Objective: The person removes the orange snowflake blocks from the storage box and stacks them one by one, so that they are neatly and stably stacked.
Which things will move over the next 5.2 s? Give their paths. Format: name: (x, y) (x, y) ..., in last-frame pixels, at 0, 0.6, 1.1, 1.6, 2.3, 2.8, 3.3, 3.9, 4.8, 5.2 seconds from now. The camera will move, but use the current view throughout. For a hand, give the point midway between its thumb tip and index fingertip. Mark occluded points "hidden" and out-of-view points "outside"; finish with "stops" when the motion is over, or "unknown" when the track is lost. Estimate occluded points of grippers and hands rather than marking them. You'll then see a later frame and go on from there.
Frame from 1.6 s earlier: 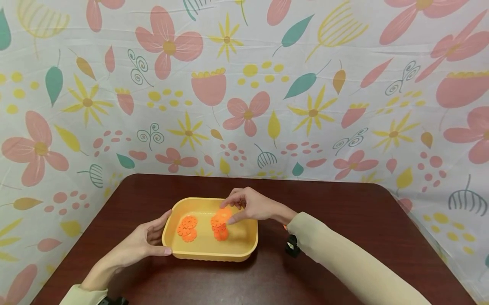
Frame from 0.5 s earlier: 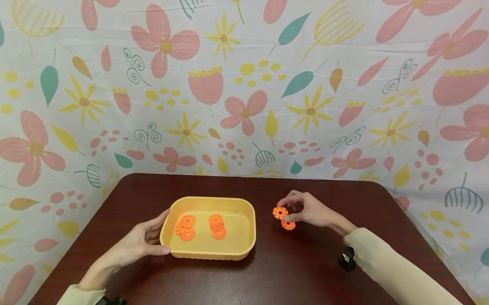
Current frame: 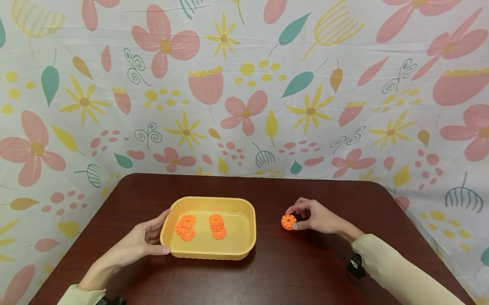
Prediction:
right hand: (297, 221) (297, 223) (297, 223) (297, 224) (296, 225) (295, 223) (289, 218) (269, 216) (230, 224) (225, 226)

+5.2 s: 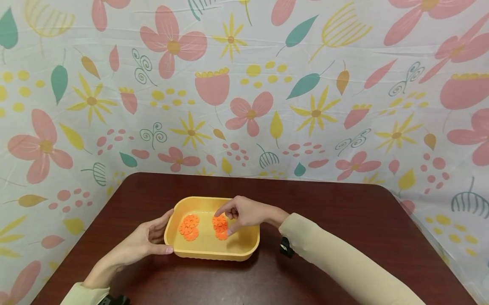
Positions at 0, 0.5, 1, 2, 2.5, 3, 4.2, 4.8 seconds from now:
orange snowflake block: (222, 234) (222, 234) (222, 234) (213, 235) stops

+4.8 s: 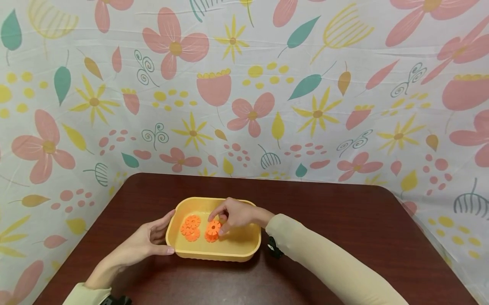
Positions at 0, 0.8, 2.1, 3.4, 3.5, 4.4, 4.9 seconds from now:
orange snowflake block: (214, 228) (232, 214) (293, 220) (295, 225) stops
right hand: (222, 229) (240, 215) (301, 221) (304, 226) stops

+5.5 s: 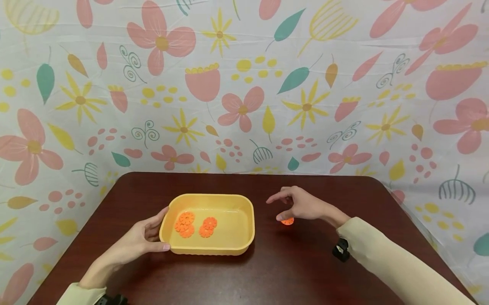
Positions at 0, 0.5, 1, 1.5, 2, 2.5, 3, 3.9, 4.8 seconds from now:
right hand: (279, 211) (256, 211) (233, 216) (221, 221) (218, 224) (218, 224) (216, 226) (214, 228) (219, 222)

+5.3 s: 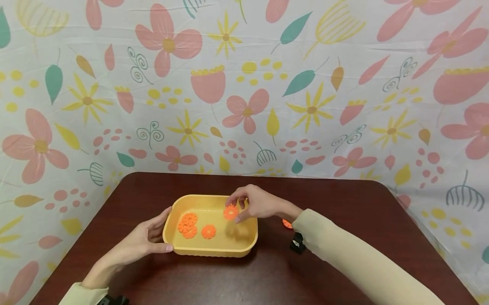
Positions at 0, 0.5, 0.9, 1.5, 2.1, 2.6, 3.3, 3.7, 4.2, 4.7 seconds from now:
orange snowflake block: (231, 213) (261, 205) (274, 206) (292, 216) (292, 220) stops
right hand: (238, 214) (267, 208) (281, 208) (300, 217) (301, 221) stops

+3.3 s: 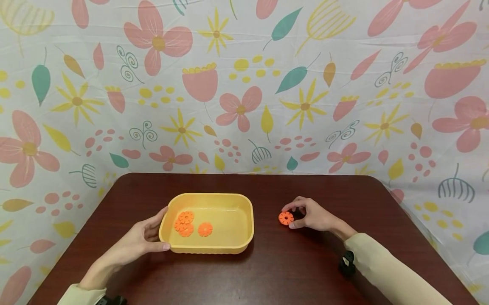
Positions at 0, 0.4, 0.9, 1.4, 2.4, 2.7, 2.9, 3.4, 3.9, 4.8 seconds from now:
right hand: (294, 219) (294, 219) (294, 219) (294, 219) (272, 214) (259, 216) (249, 217) (230, 221) (216, 228) (214, 229)

